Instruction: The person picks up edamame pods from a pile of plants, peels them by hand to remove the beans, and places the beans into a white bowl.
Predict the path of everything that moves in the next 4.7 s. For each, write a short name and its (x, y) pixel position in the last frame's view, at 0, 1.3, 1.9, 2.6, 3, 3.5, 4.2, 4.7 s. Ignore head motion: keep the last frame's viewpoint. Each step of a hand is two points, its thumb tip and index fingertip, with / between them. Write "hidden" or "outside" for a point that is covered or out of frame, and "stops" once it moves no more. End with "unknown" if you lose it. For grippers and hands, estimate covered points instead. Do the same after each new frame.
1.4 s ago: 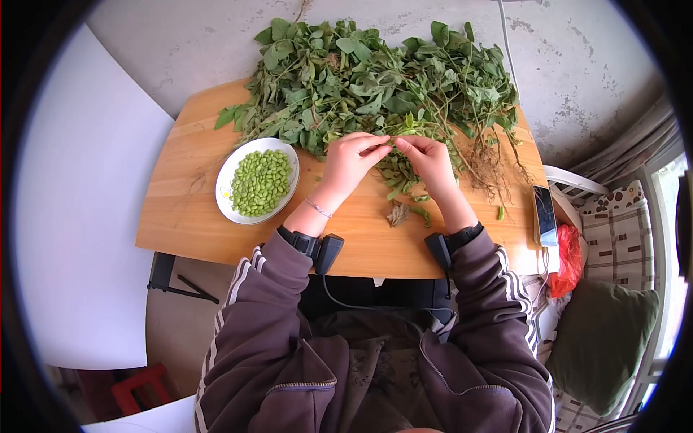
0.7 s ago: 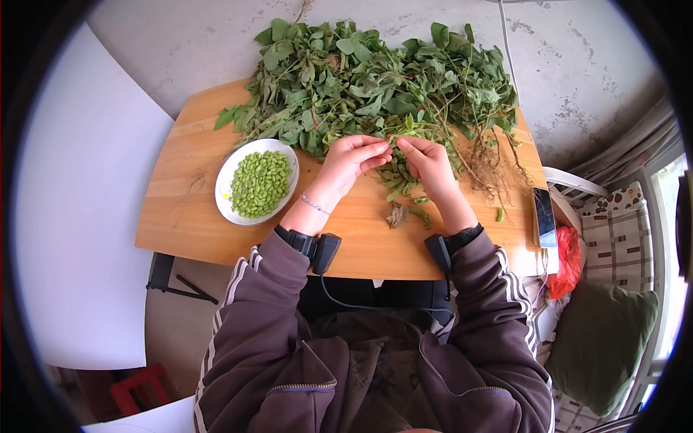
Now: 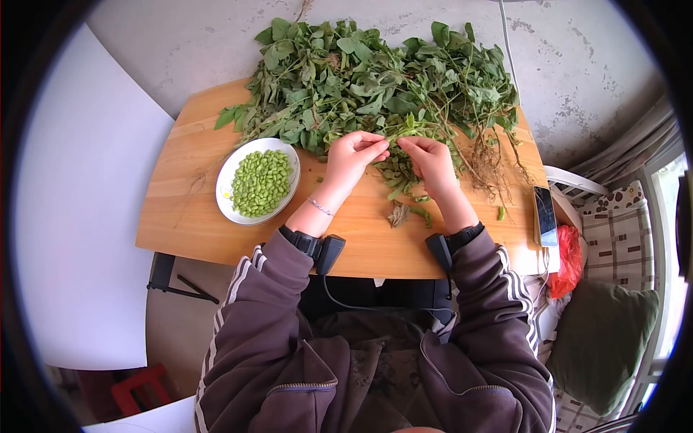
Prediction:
left hand: (383, 143)/(384, 138) (385, 144)/(387, 135) (392, 151)/(394, 144) (383, 146)/(395, 150) (382, 141)/(390, 145) (385, 143)/(392, 145) (385, 142)/(391, 141) (377, 139)/(386, 140)
right hand: (403, 140)/(399, 143) (399, 142)/(399, 144) (404, 148)/(410, 150) (404, 152)/(412, 153) (402, 148)/(404, 145) (396, 145)/(396, 135) (398, 144)/(397, 135) (396, 152)/(393, 137)

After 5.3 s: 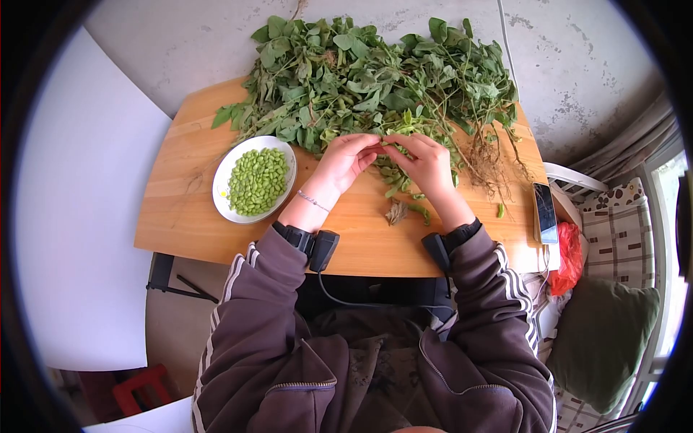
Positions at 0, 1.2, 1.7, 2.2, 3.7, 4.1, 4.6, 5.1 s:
left hand: (371, 136)/(379, 138) (387, 148)/(389, 144) (382, 142)/(384, 139) (383, 147)/(384, 143) (384, 144)/(388, 140) (378, 144)/(387, 143) (381, 142)/(385, 140) (377, 137)/(381, 136)
right hand: (392, 149)/(391, 137) (401, 135)/(399, 140) (398, 140)/(402, 137) (393, 146)/(394, 143) (395, 142)/(394, 145) (396, 143)/(393, 142) (392, 143)/(397, 144) (390, 148)/(392, 147)

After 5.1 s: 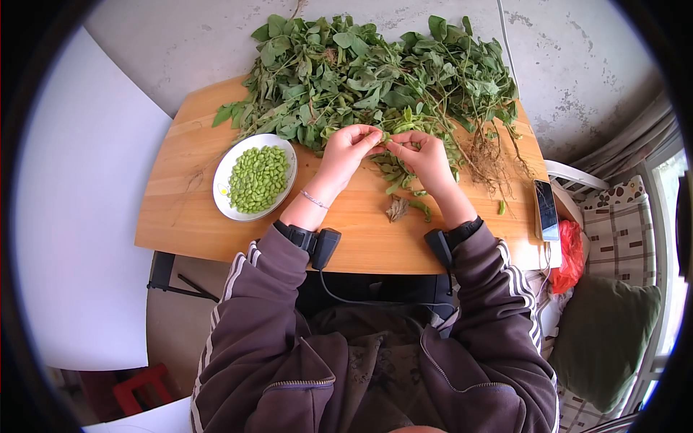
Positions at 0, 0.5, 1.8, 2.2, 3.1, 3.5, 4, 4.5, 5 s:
right hand: (390, 145)/(392, 144) (395, 138)/(394, 135) (391, 146)/(393, 135) (389, 146)/(394, 139) (390, 147)/(395, 140) (393, 145)/(396, 139) (392, 144)/(395, 141) (389, 143)/(391, 139) (414, 130)/(406, 135)

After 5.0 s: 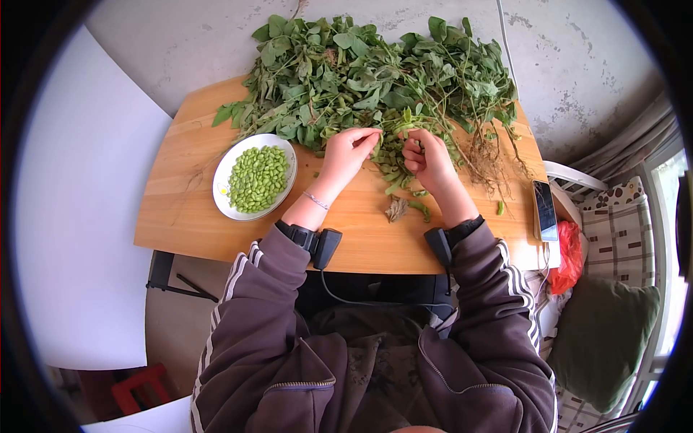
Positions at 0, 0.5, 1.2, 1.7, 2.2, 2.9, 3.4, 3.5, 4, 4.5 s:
green edamame pod: (380, 136) (377, 122) hidden hidden hidden hidden hidden hidden hidden hidden
green edamame pod: hidden hidden hidden hidden hidden (334, 168) (347, 156) (356, 153) (384, 136) (380, 138)
shelled green beans: (402, 135) (394, 130) (246, 157) hidden hidden hidden hidden hidden hidden hidden
left hand: (376, 138)/(380, 133) (370, 128)/(378, 123) (390, 155)/(391, 142) (393, 149)/(394, 137) (390, 148)/(390, 130) (314, 104)/(312, 104) (319, 103)/(314, 100) (336, 124)/(330, 120) (365, 134)/(363, 128) (380, 143)/(381, 128)
right hand: (413, 130)/(406, 135) (406, 126)/(394, 125) (253, 146)/(245, 148) (240, 134)/(234, 145) (258, 110)/(246, 120) (331, 155)/(325, 147) (348, 158)/(350, 150) (355, 152)/(357, 145) (396, 129)/(389, 124) (398, 138)/(394, 132)

